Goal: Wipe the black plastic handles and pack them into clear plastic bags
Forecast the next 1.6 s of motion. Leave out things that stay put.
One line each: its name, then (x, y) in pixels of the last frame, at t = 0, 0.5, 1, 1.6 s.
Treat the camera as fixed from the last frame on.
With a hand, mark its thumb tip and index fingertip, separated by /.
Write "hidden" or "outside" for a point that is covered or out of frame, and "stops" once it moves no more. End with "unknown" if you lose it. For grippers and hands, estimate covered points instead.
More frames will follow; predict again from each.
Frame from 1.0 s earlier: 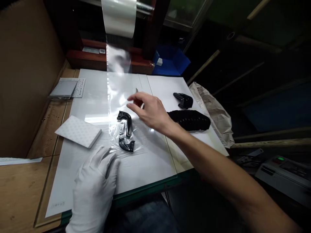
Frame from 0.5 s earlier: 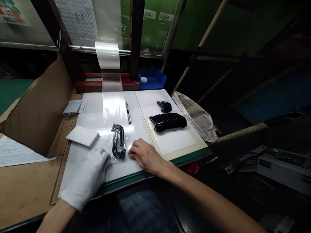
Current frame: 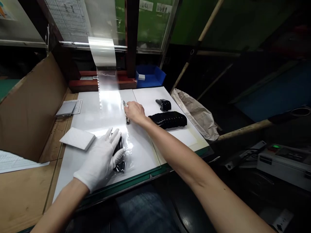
black curved plastic handle: (120, 164) (114, 161) stops
cream-handled utility knife: (126, 113) (125, 96) (124, 106) (124, 103)
clear plastic film wrap: (122, 151) (116, 149) stops
left hand: (123, 148)/(121, 131) (110, 134)/(105, 117) (111, 120)/(107, 105) (110, 120)/(106, 105)
right hand: (124, 107)/(125, 108) (126, 99)/(126, 99) (124, 105)/(122, 108) (119, 120)/(120, 120)

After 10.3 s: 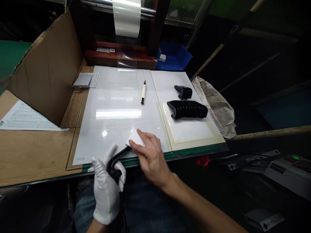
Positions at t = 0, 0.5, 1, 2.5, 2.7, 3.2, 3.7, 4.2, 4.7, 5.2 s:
black curved plastic handle: (115, 161) (118, 163) (121, 174) (116, 178) (117, 178) (118, 179) (119, 169) (120, 160) (100, 191) (81, 191)
white sponge pad: (136, 139) (135, 142) (145, 163) (128, 158) (128, 157) (144, 162) (109, 194) (114, 184) (121, 169) (100, 120)
left hand: (97, 157)/(116, 149) (105, 160)/(120, 151) (116, 167)/(125, 156) (123, 171)/(126, 170) (127, 175)/(127, 169) (124, 177)/(127, 173) unknown
right hand: (133, 155)/(121, 149) (133, 158)/(122, 148) (140, 164)/(129, 156) (134, 163)/(123, 157) (133, 162)/(125, 152) (146, 150)/(133, 144) (123, 199)/(108, 195) (119, 188)/(103, 188) (114, 177)/(101, 171) (84, 131)/(86, 118)

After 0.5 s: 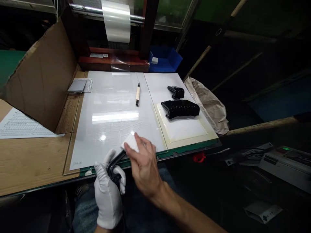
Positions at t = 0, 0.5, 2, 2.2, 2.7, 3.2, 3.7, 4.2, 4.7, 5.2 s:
black curved plastic handle: (114, 164) (117, 175) (113, 179) (114, 178) (115, 179) (115, 170) (116, 162) (97, 193) (75, 195) (111, 165)
white sponge pad: (131, 143) (141, 162) (125, 160) (125, 158) (141, 162) (108, 196) (113, 186) (119, 171) (95, 124) (82, 117)
left hand: (102, 162)/(116, 153) (112, 167)/(121, 157) (120, 172)/(123, 171) (124, 175)/(124, 169) (120, 177)/(124, 174) unknown
right hand: (128, 158)/(118, 149) (134, 162)/(124, 156) (130, 163)/(119, 157) (129, 162)/(120, 153) (140, 148)/(128, 144) (119, 197)/(105, 194) (116, 188)/(100, 189) (110, 177)/(98, 173) (79, 134)/(81, 122) (182, 165)/(179, 162)

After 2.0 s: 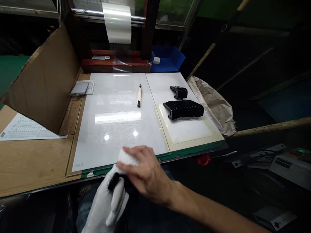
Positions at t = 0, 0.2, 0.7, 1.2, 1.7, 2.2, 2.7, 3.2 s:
black curved plastic handle: (114, 181) (115, 180) (116, 181) (116, 171) (117, 163) (98, 194) (76, 197) (110, 167)
white sponge pad: (127, 160) (127, 159) (143, 163) (110, 197) (115, 186) (121, 172) (97, 124) (85, 117)
right hand: (131, 164)/(119, 159) (130, 163)/(121, 154) (140, 150)/(129, 146) (119, 200)/(105, 197) (116, 190)/(100, 191) (111, 179)/(98, 174) (80, 136)/(82, 123) (185, 166)/(181, 163)

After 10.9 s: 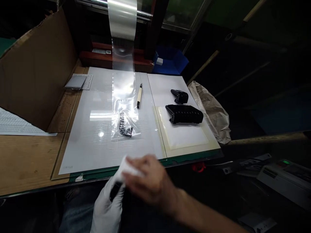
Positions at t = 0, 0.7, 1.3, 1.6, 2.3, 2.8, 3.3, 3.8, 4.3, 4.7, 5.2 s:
black curved plastic handle: (115, 191) (115, 184) (116, 177) (121, 171) (119, 173) (110, 183) (114, 179) (121, 177) (121, 177) (121, 185) (122, 164)
white sponge pad: (129, 169) (134, 157) (131, 158) (141, 150) (147, 175) (143, 187) (132, 161) (139, 154) (143, 155) (153, 176) (110, 193)
left hand: (124, 183)/(121, 171) (121, 181)/(119, 168) (103, 166)/(122, 156) (109, 165)/(120, 155) (114, 169)/(123, 159) (108, 171)/(115, 160) (109, 167)/(120, 187) (127, 173)/(131, 179) (123, 172)/(131, 183) (122, 189)/(129, 180) (120, 180)/(118, 175)
right hand: (127, 183)/(123, 175) (133, 167)/(128, 158) (132, 172)/(123, 166) (138, 166)/(129, 156) (146, 167)/(138, 155) (138, 184)/(127, 170) (127, 178)/(126, 159) (136, 169)/(126, 158) (137, 169)/(129, 156) (159, 160)/(139, 158) (120, 208)/(103, 204)

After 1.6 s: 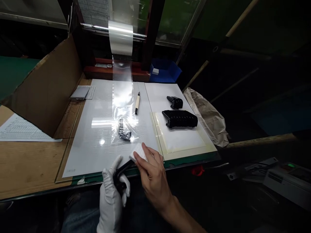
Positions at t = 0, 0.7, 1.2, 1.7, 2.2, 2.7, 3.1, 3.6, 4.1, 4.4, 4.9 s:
black curved plastic handle: (120, 173) (117, 175) (109, 184) (113, 180) (119, 180) (119, 180) (119, 186) (120, 167) (108, 183) (100, 194) (87, 198)
white sponge pad: (138, 153) (144, 177) (139, 188) (129, 164) (137, 157) (140, 158) (150, 177) (108, 193) (92, 197) (103, 167) (88, 157)
left hand: (108, 167)/(119, 159) (113, 170)/(121, 163) (107, 172)/(114, 163) (108, 169)/(118, 188) (125, 175)/(129, 181) (121, 175)/(129, 186) (120, 188)/(127, 182) (118, 181)/(117, 177) (110, 183)/(111, 172) (109, 185)/(110, 174) (96, 192)/(90, 177)
right hand: (135, 168)/(126, 158) (142, 167)/(135, 157) (133, 181)/(125, 171) (124, 178)/(123, 160) (133, 171)/(124, 160) (134, 171)/(126, 159) (152, 159)/(135, 160) (118, 206)/(102, 201) (109, 200)/(91, 196) (106, 187)/(93, 179) (87, 165)/(82, 152)

